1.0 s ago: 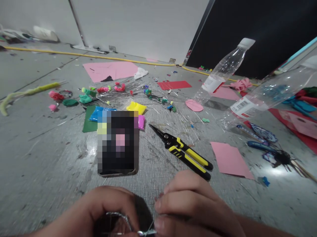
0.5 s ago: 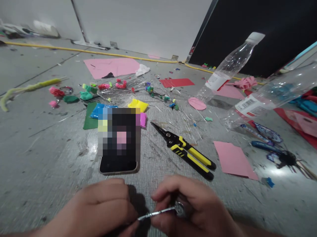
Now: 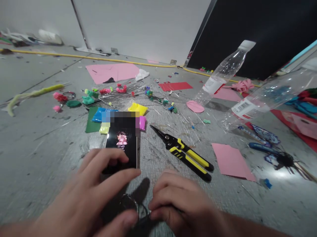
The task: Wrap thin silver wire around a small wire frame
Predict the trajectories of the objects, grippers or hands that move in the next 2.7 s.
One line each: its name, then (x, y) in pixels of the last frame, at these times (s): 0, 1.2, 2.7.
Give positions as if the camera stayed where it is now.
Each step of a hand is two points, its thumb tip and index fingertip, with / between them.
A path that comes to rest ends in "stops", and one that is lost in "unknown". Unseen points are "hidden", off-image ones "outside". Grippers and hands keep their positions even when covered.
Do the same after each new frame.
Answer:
racket-shaped silver wire frame: (136, 209) (129, 222) (130, 224)
left hand: (130, 195)/(139, 170) (143, 154)/(137, 144) (113, 142)/(107, 131)
right hand: (147, 209)/(149, 215) (141, 222)/(142, 230) (143, 225)/(143, 229)

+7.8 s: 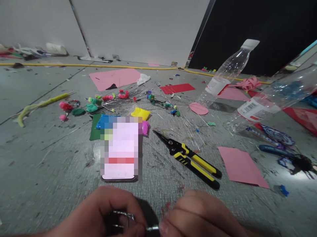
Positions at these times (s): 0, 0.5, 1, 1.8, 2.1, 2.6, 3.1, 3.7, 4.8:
racket-shaped silver wire frame: hidden (153, 236) (136, 207) (135, 213) (136, 206) (134, 206) (136, 212) (138, 217) (138, 209)

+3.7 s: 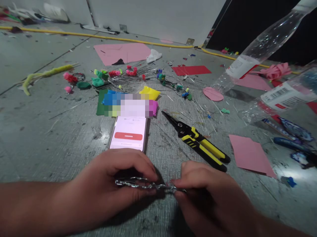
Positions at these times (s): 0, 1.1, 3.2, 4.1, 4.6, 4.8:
racket-shaped silver wire frame: (144, 185) (144, 178) (149, 190) (156, 206) (178, 218) (178, 218)
short thin silver wire: hidden hidden hidden (169, 140) (166, 181) (164, 211)
left hand: (156, 187)/(156, 189) (151, 181)/(153, 185) (149, 189)/(168, 192) (149, 196)/(162, 193) (139, 179)/(144, 179) (172, 236)/(141, 236)
right hand: (181, 193)/(174, 192) (178, 195)/(176, 201) (173, 195)/(174, 208) (185, 144)/(179, 151) (189, 179)/(187, 200) (184, 185)/(178, 195)

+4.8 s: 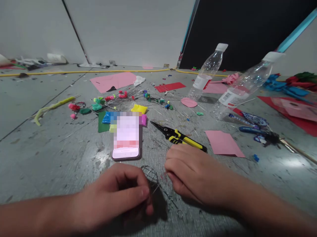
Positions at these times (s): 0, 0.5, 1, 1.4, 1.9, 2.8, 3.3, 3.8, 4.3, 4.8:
short thin silver wire: (158, 187) (163, 165) (163, 176) (158, 190) (153, 213) (157, 190) (159, 179) (158, 177) (164, 169) (164, 172)
left hand: (158, 188)/(144, 207) (163, 185)/(163, 187) (167, 192)/(165, 192) (165, 198)/(160, 194) (161, 199)/(158, 195) (164, 201)/(165, 200) (160, 182)/(160, 174) (161, 184)/(159, 179) (162, 178)/(155, 176) (165, 187)/(158, 183)
right hand: (170, 169)/(168, 179) (165, 162)/(167, 136) (162, 172)/(157, 172) (160, 172)/(156, 173) (163, 171)/(154, 178) outside/(141, 201) (157, 188)/(160, 169) (154, 175)/(156, 172) (161, 168)/(160, 175) (162, 171)/(167, 175)

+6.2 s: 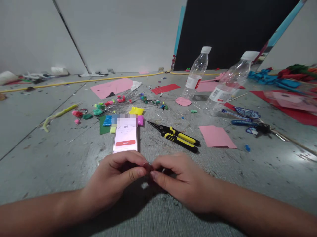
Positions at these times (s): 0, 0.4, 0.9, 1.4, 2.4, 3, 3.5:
short thin silver wire: (149, 166) (148, 167) (153, 173) (152, 169) (150, 167) (150, 167) (151, 173)
left hand: (148, 171)/(148, 169) (151, 174)/(146, 173) (153, 177)/(151, 179) (155, 173)/(154, 177) (159, 173)/(155, 181) (149, 170)/(150, 179) (149, 176)/(151, 183)
right hand: (149, 176)/(157, 187) (150, 176)/(150, 179) (153, 177)/(158, 180) (147, 172)/(154, 176) (146, 171)/(152, 170) (146, 170)/(145, 174) (143, 180)/(147, 183)

